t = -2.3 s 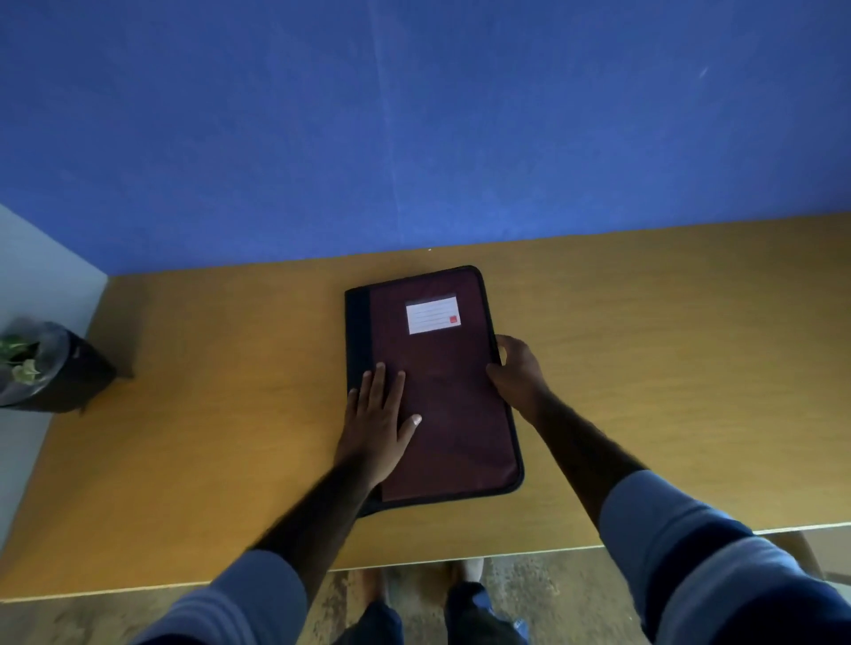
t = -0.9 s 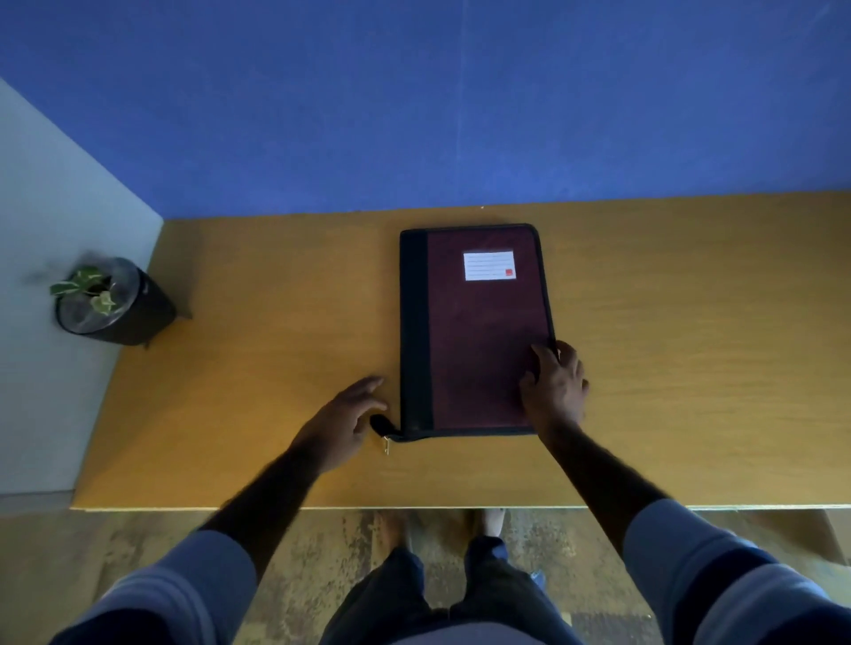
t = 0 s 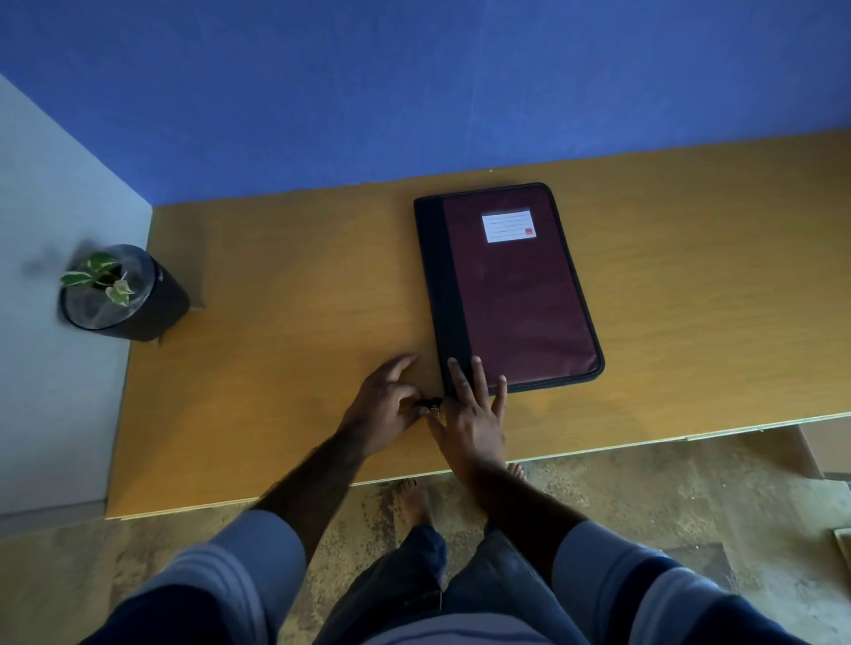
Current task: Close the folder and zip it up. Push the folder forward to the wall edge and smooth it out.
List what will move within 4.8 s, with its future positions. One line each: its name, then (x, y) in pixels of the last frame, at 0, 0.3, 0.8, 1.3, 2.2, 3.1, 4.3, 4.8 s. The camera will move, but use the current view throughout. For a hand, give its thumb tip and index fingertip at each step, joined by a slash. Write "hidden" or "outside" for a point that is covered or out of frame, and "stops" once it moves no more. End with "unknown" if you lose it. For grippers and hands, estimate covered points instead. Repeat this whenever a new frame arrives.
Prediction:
left hand: (425, 410)/(417, 406) (426, 411)/(418, 406) (425, 410)/(416, 411) (425, 407)/(416, 411) (594, 383)/(567, 324) (601, 381)/(589, 335) (599, 370)/(577, 328) (595, 375)/(581, 324)
right hand: (428, 413)/(444, 420) (445, 413)/(448, 424) (508, 400)/(510, 412) (559, 394)/(561, 403) (607, 377)/(607, 386) (611, 369)/(616, 375) (608, 340)/(606, 344) (586, 285)/(585, 283)

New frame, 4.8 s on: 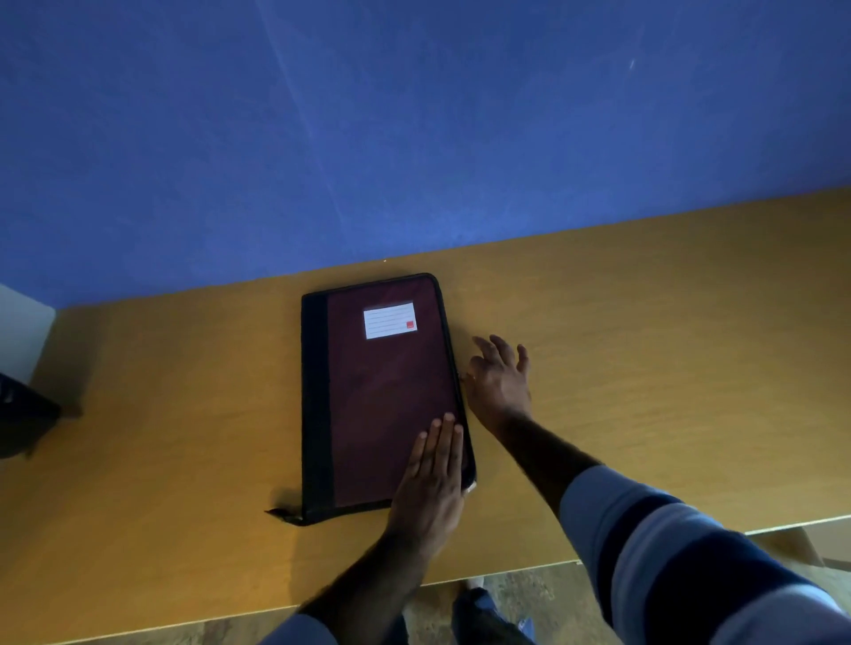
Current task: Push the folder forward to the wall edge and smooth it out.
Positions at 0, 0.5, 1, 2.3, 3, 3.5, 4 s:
left hand: (466, 486)/(450, 428) (448, 396)/(425, 358) (418, 290)/(409, 269) (433, 270)/(425, 271) (336, 281)/(328, 281) unknown
right hand: (468, 378)/(471, 375) (463, 346)/(465, 337) (463, 332)/(460, 316) (438, 288)/(442, 295) (437, 293)/(444, 296) (445, 291)/(446, 298) (442, 329)/(447, 330)

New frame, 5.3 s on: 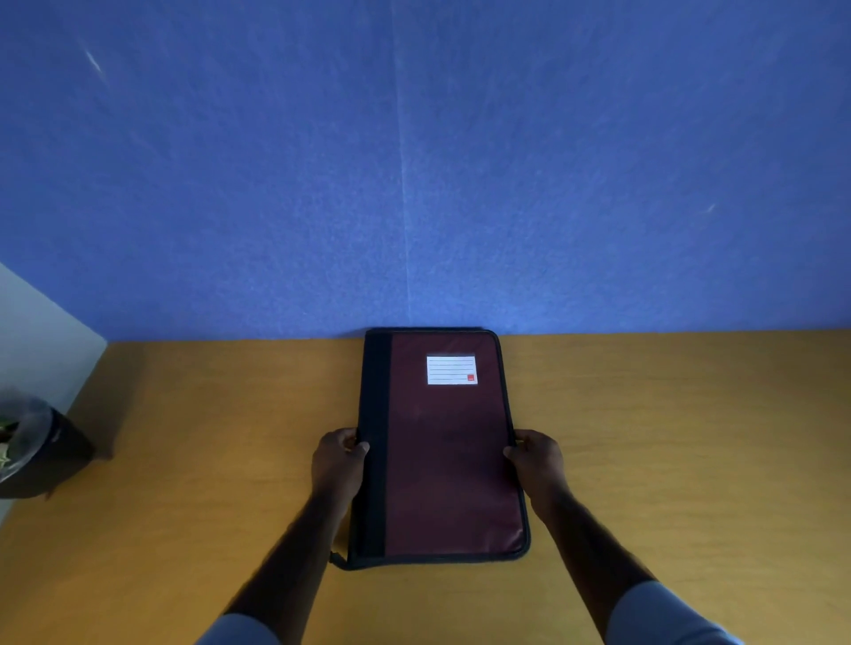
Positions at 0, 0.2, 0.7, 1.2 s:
left hand: (362, 442)/(350, 431) (362, 443)/(350, 432) (364, 447)/(352, 429) (405, 484)/(376, 444)
right hand: (509, 453)/(505, 438) (508, 451)/(502, 438) (504, 453)/(509, 422) (470, 481)/(500, 443)

